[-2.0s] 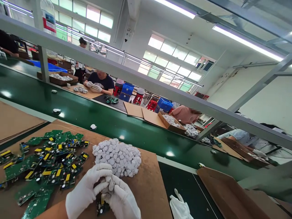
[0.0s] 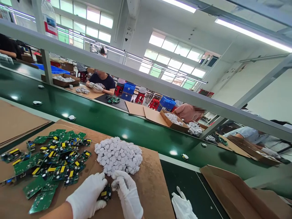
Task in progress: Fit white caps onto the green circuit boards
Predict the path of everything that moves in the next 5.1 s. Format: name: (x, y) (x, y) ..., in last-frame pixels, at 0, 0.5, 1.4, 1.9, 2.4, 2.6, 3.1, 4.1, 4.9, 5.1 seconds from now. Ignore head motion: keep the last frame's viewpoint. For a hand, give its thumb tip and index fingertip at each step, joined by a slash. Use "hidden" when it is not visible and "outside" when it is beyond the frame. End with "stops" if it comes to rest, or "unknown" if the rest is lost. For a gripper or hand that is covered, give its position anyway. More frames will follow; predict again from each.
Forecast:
green circuit board: (105, 193) (103, 193) (103, 193) (106, 191) (114, 178) (113, 177) (114, 184) (111, 183) (115, 182) (114, 181)
white cap: (115, 184) hidden hidden hidden hidden hidden hidden (113, 185) (115, 179) (115, 177)
left hand: (100, 201)/(105, 189) (100, 200)/(106, 187) (100, 200)/(105, 189) (103, 196)/(109, 187) (109, 177)/(120, 171) (105, 181)/(116, 167) (108, 186)/(118, 177) (107, 187)/(116, 173) (108, 180)/(118, 176) (110, 182)/(116, 172)
right hand: (119, 173)/(113, 171) (106, 184)/(105, 179) (112, 193)/(106, 185) (110, 186)/(113, 173) (117, 168)/(112, 165) (116, 170)/(111, 167) (111, 180)/(110, 185) (116, 177)/(113, 186) (117, 172)/(111, 170) (116, 173)/(110, 170)

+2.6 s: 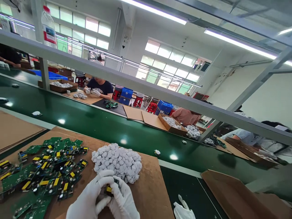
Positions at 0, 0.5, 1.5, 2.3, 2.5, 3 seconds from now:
green circuit board: (110, 189) (112, 198) (108, 196) (111, 196) stops
white cap: hidden hidden (110, 198) (112, 190) stops
left hand: (102, 193)/(113, 177) (105, 198)/(115, 188) (104, 200)/(114, 183) (105, 192)/(116, 187) (107, 195)/(114, 182) (103, 194)/(111, 178)
right hand: (113, 180)/(109, 177) (108, 192)/(107, 197) (114, 189)/(111, 199) (115, 183)/(108, 181) (114, 184)/(108, 180) (116, 183)/(109, 180)

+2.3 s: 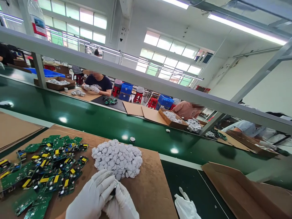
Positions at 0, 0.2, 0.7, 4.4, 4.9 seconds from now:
green circuit board: (112, 191) (110, 189) (111, 190) (128, 146) (116, 136)
white cap: (113, 185) (113, 183) (113, 184) (124, 142) (114, 139)
left hand: (106, 187)/(117, 182) (108, 190)/(115, 178) (104, 189)/(112, 173) (119, 142)/(121, 136) (117, 131)/(116, 129)

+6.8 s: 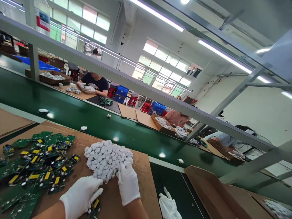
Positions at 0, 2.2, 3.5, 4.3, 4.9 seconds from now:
green circuit board: (95, 207) (94, 208) (94, 208) (90, 211) (92, 206)
left hand: (100, 188)/(101, 190) (96, 187)/(104, 184) (97, 184)/(104, 182) outside/(89, 205) outside/(92, 199)

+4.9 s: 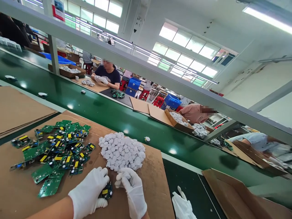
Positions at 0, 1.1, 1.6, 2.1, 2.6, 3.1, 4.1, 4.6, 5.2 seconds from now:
green circuit board: (106, 192) (106, 191) (106, 191) (105, 192) (105, 191) (118, 186) (115, 174) stops
white cap: (119, 182) hidden hidden hidden hidden (122, 185) (118, 173) (119, 177) (118, 176)
left hand: (102, 202)/(106, 185) (102, 196)/(107, 181) (103, 195)/(107, 179) (103, 195)/(107, 177) (101, 190)/(106, 180) (110, 185)/(123, 175) (108, 177)/(120, 165) (110, 181)/(121, 170) (114, 181)/(121, 168)
right hand: (120, 170)/(118, 167) (113, 191)/(111, 176) (111, 189)/(107, 188) (112, 194)/(108, 183) (109, 193)/(109, 178) (121, 184)/(112, 177) (117, 165)/(111, 168) (113, 173)/(112, 173) (118, 170)/(114, 166)

